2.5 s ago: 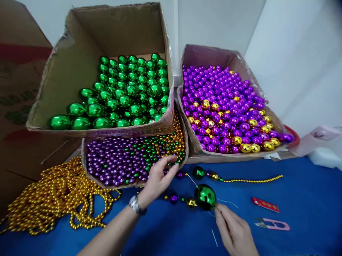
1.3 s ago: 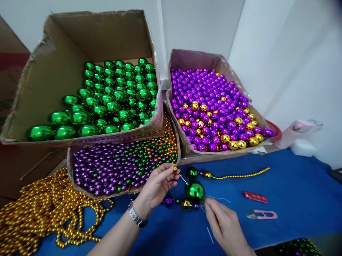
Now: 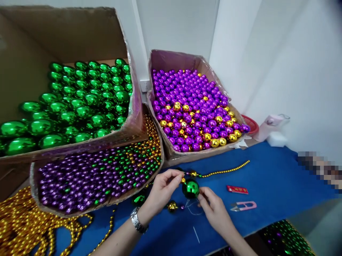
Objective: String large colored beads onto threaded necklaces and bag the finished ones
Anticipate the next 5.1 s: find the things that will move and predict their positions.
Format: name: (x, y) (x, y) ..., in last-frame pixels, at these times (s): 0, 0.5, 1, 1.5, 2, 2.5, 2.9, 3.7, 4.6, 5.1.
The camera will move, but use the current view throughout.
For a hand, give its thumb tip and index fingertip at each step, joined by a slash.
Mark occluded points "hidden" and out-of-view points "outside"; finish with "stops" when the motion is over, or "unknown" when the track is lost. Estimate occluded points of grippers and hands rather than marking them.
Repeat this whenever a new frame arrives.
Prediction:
long beading needle: (186, 183) (187, 183) (197, 175) (197, 173) (237, 155) (290, 140) (237, 157) (198, 164) (194, 175) (189, 171)
multicolored bead necklace: (192, 174) (192, 174) (192, 174) (192, 174) (171, 206) (160, 181) stops
large green bead: (191, 188) (193, 190) (196, 201) (196, 201) (203, 200) (177, 198) (178, 194) stops
small gold bead: (183, 180) (184, 180) (186, 186) (188, 191) (190, 196) stops
medium purple bead: hidden hidden hidden hidden hidden hidden hidden (184, 144) (186, 167) (198, 182)
left hand: (182, 176)/(185, 178) (184, 174)/(186, 176) (192, 173)/(195, 174) (189, 172)/(193, 169) (207, 214)/(210, 195) (179, 205)/(183, 191) (193, 141)/(192, 139) (181, 142)/(183, 138) (192, 173)/(180, 151) (150, 165)/(154, 162)
right hand: (199, 194)/(197, 198) (201, 196)/(197, 196) (208, 190)/(203, 181) (208, 186)/(204, 189) (235, 171)/(227, 173) (278, 159)/(271, 159) (240, 170)/(231, 170) (215, 186)/(209, 182) (206, 191)/(200, 188) (208, 194)/(203, 192)

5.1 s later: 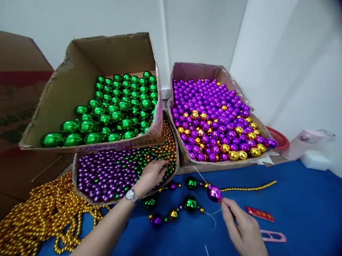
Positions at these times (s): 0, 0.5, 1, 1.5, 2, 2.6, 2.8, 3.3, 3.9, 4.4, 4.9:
long beading needle: (204, 180) (197, 185) (198, 185) (202, 184) (227, 174) (224, 172) (225, 173) (208, 176) (207, 180) (200, 187) (207, 194)
medium purple bead: (214, 193) (207, 198) (207, 197) (212, 196) (233, 189) (230, 189) (231, 189) (219, 193) (215, 193) (208, 199) (214, 206)
small green bead: hidden (175, 164) (182, 171) (189, 168) (228, 178) (226, 177) (227, 177) (211, 181) (207, 180) (201, 188) (208, 195)
medium gold bead: hidden hidden hidden hidden hidden hidden (209, 137) (199, 157) (202, 170) (195, 179) (203, 186)
left hand: (166, 168)/(170, 165) (173, 163)/(176, 161) (181, 169)/(184, 167) (187, 165)/(192, 164) (227, 150)/(232, 142) (217, 146)/(223, 144) (214, 142)/(217, 138) (199, 151)/(198, 149) (204, 172)/(197, 157) (197, 180)/(190, 167) (161, 170)/(162, 165)
right hand: (225, 209)/(219, 205) (218, 212)/(212, 210) (218, 211)/(211, 209) (223, 211)/(216, 207) (238, 202)/(231, 205) (237, 202)/(230, 205) (238, 202)/(232, 206) (229, 208)/(222, 206) (225, 208)/(218, 204) (214, 212)/(210, 200) (219, 210)/(217, 198)

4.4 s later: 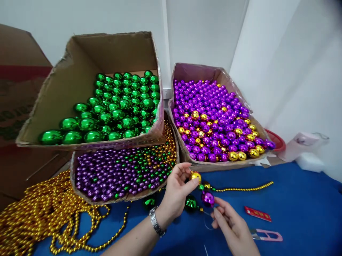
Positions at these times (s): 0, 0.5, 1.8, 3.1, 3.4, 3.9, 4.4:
long beading needle: (201, 187) (207, 194) (199, 194) (190, 198) (209, 217) (215, 197) (297, 179)
multicolored bead necklace: (151, 203) (151, 203) (151, 203) (151, 203) (151, 203) (151, 203) (173, 185)
medium purple bead: (208, 199) (214, 206) (208, 208) (203, 212) (217, 230) (174, 221) (174, 221)
small green bead: (201, 188) (208, 195) (200, 197) (194, 202) hidden hidden hidden
medium gold bead: (196, 178) (202, 186) (193, 188) (186, 195) (208, 220) (202, 225) (195, 229)
small purple bead: hidden hidden hidden (174, 183) (202, 213) (202, 217) (203, 221)
left hand: (199, 180)/(191, 166) (162, 170)/(163, 164) (125, 173)/(129, 169) (176, 185)/(175, 179) (203, 213)/(204, 214) (219, 193)/(220, 194) (220, 235)/(221, 207)
right hand: (214, 211)/(210, 200) (219, 210)/(217, 198) (213, 212)/(211, 200) (212, 219)/(208, 204) (222, 231)/(214, 216) (223, 216)/(213, 203) (268, 208)/(253, 201)

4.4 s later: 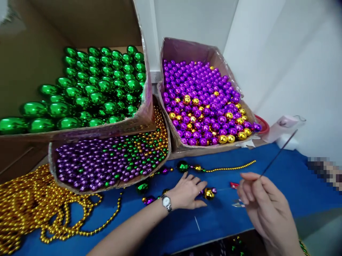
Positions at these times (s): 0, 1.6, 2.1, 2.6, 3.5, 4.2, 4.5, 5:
long beading needle: (278, 154) (228, 158) hidden hidden (182, 185) (186, 187) (189, 191) (188, 176)
multicolored bead necklace: (165, 171) (166, 179) stops
large green bead: hidden hidden hidden hidden (160, 166) (172, 173) (176, 177) (195, 186)
left hand: (208, 208)/(209, 185) (156, 157)/(159, 152) (112, 118)/(114, 110) (123, 114)/(114, 104) (159, 162)/(160, 162) (180, 180)/(170, 162) (186, 187)/(175, 169) (161, 156)/(163, 151)
right hand: (250, 182)/(238, 177) (228, 175)/(222, 171) unknown

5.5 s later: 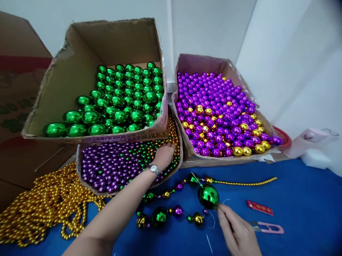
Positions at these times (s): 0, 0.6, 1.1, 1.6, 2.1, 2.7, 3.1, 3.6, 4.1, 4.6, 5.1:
long beading needle: (201, 186) (201, 183) (201, 183) (215, 197) (230, 183) (229, 175) (230, 174) (220, 175) (218, 177) (214, 184) (207, 187)
large green bead: (208, 197) (207, 194) (207, 194) (214, 202) (216, 224) stops
small gold bead: hidden (180, 152) (192, 168) (213, 191) hidden hidden hidden hidden hidden hidden hidden
medium purple bead: hidden hidden hidden hidden hidden hidden (221, 138) (212, 152) (210, 154) (207, 167) (198, 174)
left hand: (171, 152)/(175, 150) (179, 152)/(181, 150) (191, 167)/(192, 164) (213, 187)/(213, 190) (233, 166)/(233, 171) (226, 146)/(228, 143) (222, 145)/(225, 141) (212, 148)/(216, 145) (215, 157)/(215, 148) (216, 173)/(208, 153) (206, 179)/(196, 159)
right hand: (220, 216)/(214, 208) (222, 213)/(214, 207) (224, 213)/(215, 207) (228, 210)/(223, 210) (230, 196)/(221, 191) (235, 196)/(226, 192) (237, 197)/(226, 192) (235, 201)/(226, 193) (234, 202)/(225, 193) (229, 206)/(220, 198) (223, 209)/(215, 201)

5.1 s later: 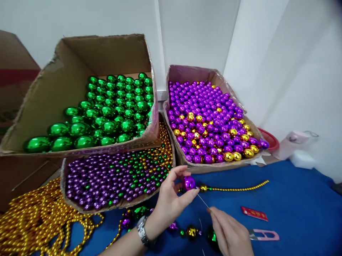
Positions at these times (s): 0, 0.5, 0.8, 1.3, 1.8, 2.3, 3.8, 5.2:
long beading needle: (200, 197) (199, 189) (197, 188) (191, 192) (191, 195) (191, 193) (215, 178) (201, 181)
medium purple bead: (189, 184) (208, 204) (206, 203) (201, 205) (199, 206) (201, 206) (221, 195) (210, 199)
small green bead: hidden hidden hidden (170, 171) (178, 177) (178, 175) (216, 183) (204, 186)
medium gold bead: hidden hidden hidden hidden hidden hidden (229, 155) (194, 161)
left hand: (197, 189)/(188, 169) (177, 183)/(177, 170) (151, 177)/(157, 177) (167, 170)/(170, 167) (176, 176)/(177, 173) (177, 174)/(178, 170) (235, 160)/(235, 156) (197, 160)/(195, 154)
right hand: (216, 220)/(208, 212) (217, 221)/(210, 216) (216, 219)/(210, 217) (211, 219)/(204, 219) (211, 220)/(203, 219) (213, 220)/(205, 219) (228, 209)/(221, 214) (218, 214)/(212, 216)

